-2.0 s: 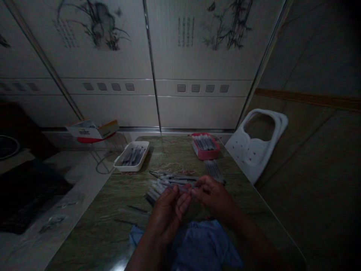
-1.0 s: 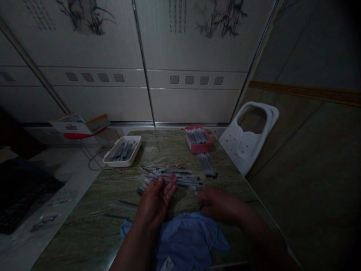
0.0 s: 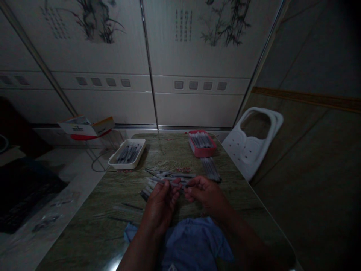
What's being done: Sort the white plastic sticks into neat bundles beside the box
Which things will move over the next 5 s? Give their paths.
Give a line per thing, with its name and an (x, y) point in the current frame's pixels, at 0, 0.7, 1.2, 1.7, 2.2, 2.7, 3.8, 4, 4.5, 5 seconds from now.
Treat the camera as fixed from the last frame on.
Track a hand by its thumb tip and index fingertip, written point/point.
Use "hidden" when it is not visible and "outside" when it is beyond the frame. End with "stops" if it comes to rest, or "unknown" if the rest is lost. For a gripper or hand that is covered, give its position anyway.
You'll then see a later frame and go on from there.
translucent white pen: (174, 184) (176, 186) (176, 186) (177, 186) (178, 187) (179, 187) (179, 186) (177, 187) (166, 182) (170, 185)
right hand: (187, 189)/(189, 187) (185, 190)/(186, 189) (185, 190)/(185, 190) (187, 186)/(186, 191) (187, 185)/(186, 191) (189, 184)/(187, 192) (188, 186)/(191, 196) (188, 187)/(191, 199) (216, 175)/(216, 182) (209, 200)/(206, 199)

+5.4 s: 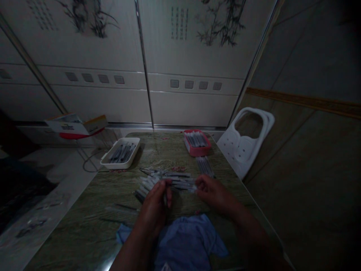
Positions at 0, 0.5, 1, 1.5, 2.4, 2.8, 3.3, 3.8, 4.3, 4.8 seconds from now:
translucent white pen: (165, 194) (183, 186) (189, 187) (190, 188) (188, 188) (185, 181) (184, 174) (216, 168) (212, 168) (212, 168)
clear pen cap: (193, 188) (199, 176) (198, 178) (195, 182) hidden hidden hidden hidden hidden hidden
left hand: (167, 182)/(171, 181) (182, 190)/(184, 189) (186, 194)/(188, 192) (186, 195)/(188, 193) (185, 195)/(186, 196) (184, 188)/(185, 187) (177, 186)/(177, 179) (172, 182)/(173, 178) (171, 181)/(172, 178) (167, 181)/(169, 178)
right hand: (198, 192)/(196, 187) (203, 174)/(203, 174) (202, 174)/(203, 176) (199, 176)/(199, 180) (194, 179)/(198, 181) (190, 178)/(190, 179) (180, 191)/(181, 194) (221, 174)/(219, 173) (220, 178)/(214, 173) (217, 175)/(213, 173)

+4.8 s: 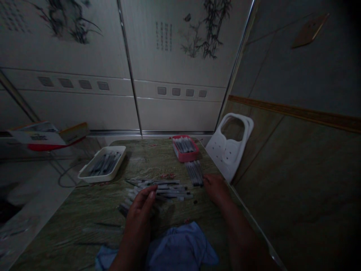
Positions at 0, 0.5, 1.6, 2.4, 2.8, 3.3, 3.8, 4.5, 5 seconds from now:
translucent white pen: hidden hidden (153, 190) (139, 194) (140, 194) (141, 194) (141, 194) (147, 196) (150, 196)
thin dark pen refill: hidden hidden (175, 197) (175, 198) (175, 201) (177, 194) (176, 202) (174, 200) (167, 199)
left hand: (154, 192)/(157, 187) (149, 191)/(153, 188) (155, 193)/(155, 189) (140, 192)/(142, 193) (141, 193)/(142, 193) (142, 193)/(143, 193) (141, 193)/(143, 192) (148, 192)/(150, 194) (152, 193)/(153, 194)
right hand: (206, 180)/(202, 178) (206, 179)/(203, 178) (187, 198)/(188, 198) (189, 198)/(186, 198) (187, 202)/(186, 203) (186, 202)/(187, 205) (186, 207)/(184, 200) (183, 203)/(185, 197) (178, 198)/(177, 195)

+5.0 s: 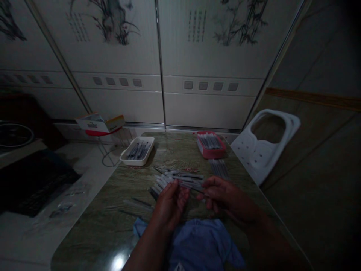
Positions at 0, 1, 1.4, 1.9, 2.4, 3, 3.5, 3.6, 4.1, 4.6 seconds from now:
translucent white pen: (178, 184) (186, 187) (180, 182) (177, 180) (179, 181) (179, 181) (184, 184) stops
small black pen plug: hidden hidden (230, 206) hidden hidden (228, 201) (201, 188) stops
left hand: (179, 182)/(180, 183) (186, 185)/(187, 187) (179, 181)/(180, 181) (177, 181)/(178, 181) (177, 181)/(177, 180) (177, 181)/(178, 181) (182, 182)/(182, 182) (181, 182)/(181, 182) (183, 182)/(182, 182) (185, 182)/(183, 184)
right hand: (207, 191)/(204, 188) (201, 192)/(202, 192) (221, 186)/(221, 188) (230, 203)/(227, 202) (210, 201)/(209, 201) (235, 208)/(230, 207) (203, 193)/(201, 191) stops

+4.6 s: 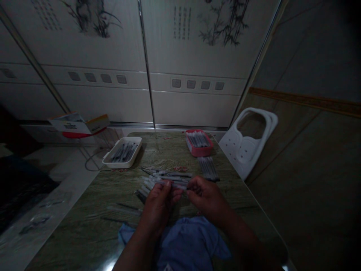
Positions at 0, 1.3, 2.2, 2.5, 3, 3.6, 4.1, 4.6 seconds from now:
left hand: (173, 183)/(171, 184) (171, 182)/(169, 183) (173, 184)/(172, 183) (171, 183)/(172, 182) (171, 183)/(172, 182) (175, 186)/(177, 183) (175, 183)/(178, 187) (179, 185)/(184, 187)
right hand: (190, 192)/(188, 192) (187, 185)/(187, 189) (190, 183)/(190, 196) (189, 184)/(190, 192) (191, 182)/(191, 194) (192, 180)/(195, 194) (193, 179)/(195, 191) (194, 183)/(191, 184)

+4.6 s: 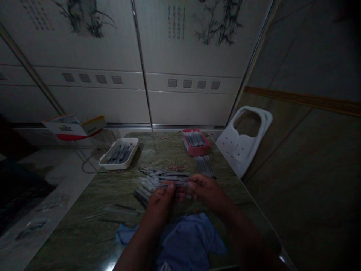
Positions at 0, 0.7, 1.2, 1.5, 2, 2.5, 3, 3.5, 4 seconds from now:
translucent white pen: (175, 185) (211, 173) (213, 176) (210, 179) (206, 181) (196, 172) (184, 181) (182, 182) (179, 185)
clear pen cap: (187, 195) (187, 195) (187, 195) (187, 195) (181, 187) (174, 179) (170, 180) (172, 180) hidden
left hand: (175, 184)/(180, 186) (180, 184)/(179, 183) (178, 182)/(177, 178) (161, 180)/(160, 176) (186, 199)/(189, 199) (170, 179)/(169, 176) (166, 179)/(165, 178) (168, 178)/(168, 180) (171, 180)/(170, 181)
right hand: (189, 181)/(187, 183) (223, 164)/(224, 169) (226, 165)/(227, 172) (221, 167)/(223, 173) (218, 167)/(220, 175) (211, 171)/(214, 172) (197, 180)/(201, 182) (196, 182)/(199, 184) (189, 189)/(190, 190)

